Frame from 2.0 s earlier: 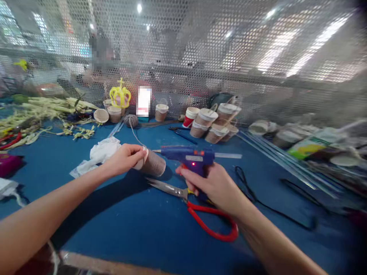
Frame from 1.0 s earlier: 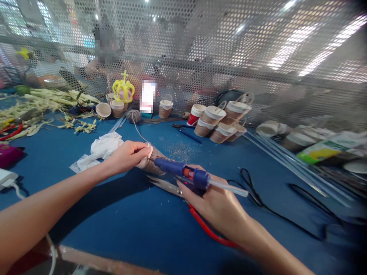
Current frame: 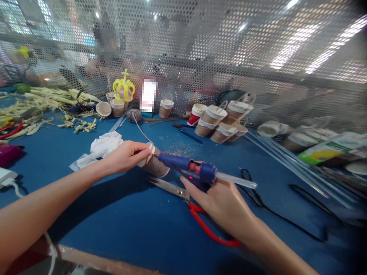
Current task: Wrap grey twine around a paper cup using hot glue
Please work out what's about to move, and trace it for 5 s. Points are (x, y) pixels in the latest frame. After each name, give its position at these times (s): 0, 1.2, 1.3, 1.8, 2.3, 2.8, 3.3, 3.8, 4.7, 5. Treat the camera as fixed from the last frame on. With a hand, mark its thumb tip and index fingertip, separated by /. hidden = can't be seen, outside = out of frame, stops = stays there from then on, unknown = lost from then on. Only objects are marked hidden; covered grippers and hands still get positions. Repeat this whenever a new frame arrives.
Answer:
blue hot glue gun: (190, 167) (189, 173) (193, 168) (193, 170) (193, 167) (193, 168) (190, 170) (194, 158) (193, 154) (196, 159)
right hand: (185, 176)/(181, 173) (185, 179)/(181, 174) (187, 176)/(185, 176) (186, 177)/(184, 174) (188, 173)/(186, 175) (186, 178)/(187, 179) (185, 180)/(183, 175) (188, 168)/(194, 178) (185, 164)/(198, 179) (188, 169)/(197, 183)

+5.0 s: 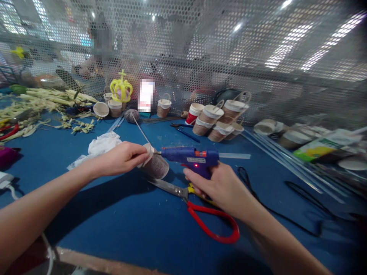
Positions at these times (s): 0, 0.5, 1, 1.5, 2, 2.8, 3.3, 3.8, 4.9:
blue hot glue gun: (193, 157) (193, 161) (192, 164) (180, 177) (180, 177) (195, 157) (189, 140) hidden (191, 143)
grey twine: (141, 130) (141, 130) (141, 130) (141, 130) (141, 130) (141, 130) (141, 130) (141, 130) (162, 142)
right hand: (185, 168)/(194, 181) (184, 172)/(196, 185) (183, 172)/(196, 185) (177, 185)/(174, 182) (177, 185)/(174, 181) (185, 167)/(193, 176) (186, 144)/(187, 152) (165, 138)/(170, 149) (163, 132)/(162, 141)

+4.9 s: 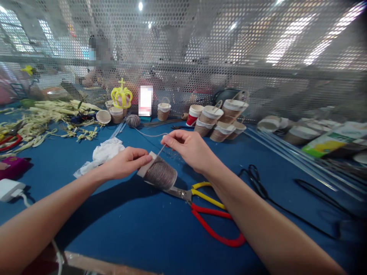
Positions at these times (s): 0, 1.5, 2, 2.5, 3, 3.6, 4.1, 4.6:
twine-wrapped paper cup: (159, 172) (161, 165) (161, 155) (159, 157) (159, 157) (153, 155) (152, 166) (148, 160)
grey twine: (162, 147) (142, 140) (136, 134) stops
left hand: (152, 157)/(144, 168) (150, 151)/(144, 163) (148, 154)/(148, 153) (148, 160)/(147, 158) (148, 158)/(148, 158) (148, 135)/(150, 149) (155, 151)/(149, 157) (144, 150)/(141, 159)
right hand: (163, 136)/(162, 145) (162, 136)/(158, 149) (160, 153)/(159, 156) (156, 160)/(157, 156) (156, 159)/(157, 156) (153, 167)/(154, 144) (156, 176)/(155, 155) (186, 147)/(188, 145)

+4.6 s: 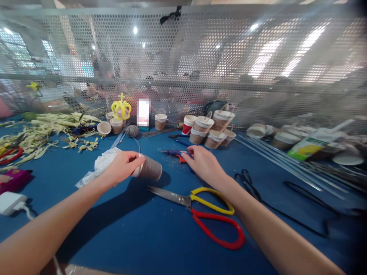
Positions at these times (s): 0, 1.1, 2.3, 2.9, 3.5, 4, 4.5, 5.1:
blue hot glue gun: (180, 154) (174, 173) (167, 184) (168, 181) (172, 176) (176, 170) (173, 176) (171, 180)
right hand: (183, 155)/(185, 153) (171, 181)/(171, 183) (169, 187)/(167, 188) (170, 186)/(168, 186) (170, 181)/(172, 183) (173, 177)/(177, 183) (171, 180)/(172, 183) (171, 186)/(172, 188)

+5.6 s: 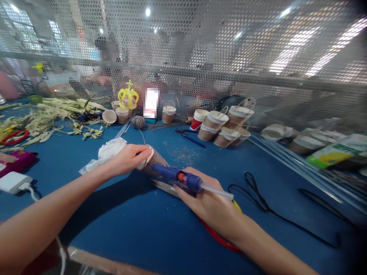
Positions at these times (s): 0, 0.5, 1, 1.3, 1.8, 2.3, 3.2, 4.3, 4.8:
twine-wrapped paper cup: (154, 160) (154, 160) (154, 164) (155, 164) (155, 164) (155, 164) (155, 164) (160, 173) (162, 175)
blue hot glue gun: (179, 178) (175, 182) (187, 164) (188, 161) (193, 138) (182, 148) (178, 150) stops
grey twine: (143, 137) (143, 137) (143, 137) (143, 137) (143, 137) (143, 137) (163, 145) (166, 147) (167, 149)
left hand: (153, 151)/(146, 163) (152, 151)/(147, 163) (153, 151)/(152, 163) (153, 151)/(152, 163) (152, 151)/(146, 164) (152, 153)/(146, 165) (153, 152)/(143, 163) (156, 154)/(151, 167) (157, 157)/(150, 169)
right hand: (178, 184)/(178, 187) (177, 186)/(176, 188) (183, 170)/(182, 174) (182, 169)/(187, 177) (190, 143)/(190, 149) (182, 147)/(185, 153) (165, 137)/(164, 140) (169, 135)/(169, 140) (167, 138)/(167, 144)

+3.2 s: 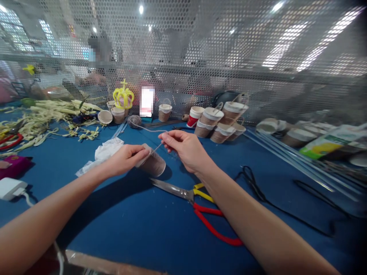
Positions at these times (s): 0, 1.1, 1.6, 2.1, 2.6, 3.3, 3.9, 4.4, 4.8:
twine-wrapped paper cup: (152, 163) (156, 172) (158, 173) (161, 174) (162, 173) (156, 144) (153, 149) (155, 161) (153, 161)
grey twine: (159, 144) (162, 145) (162, 147) (160, 148) (151, 144) (132, 134) stops
left hand: (149, 151)/(140, 162) (152, 153)/(148, 166) (153, 155)/(147, 168) (152, 158)/(146, 170) (152, 156)/(144, 169) (146, 145)/(148, 144) (145, 143)/(149, 143) (151, 148)/(149, 153) (148, 147)/(147, 156)
right hand: (160, 135)/(160, 139) (164, 133)/(164, 139) (163, 137)/(163, 142) (159, 141)/(162, 149) (156, 145)/(157, 152) (163, 135)/(156, 146) (158, 149)/(158, 146) (160, 173)/(159, 154) (155, 174)/(158, 151)

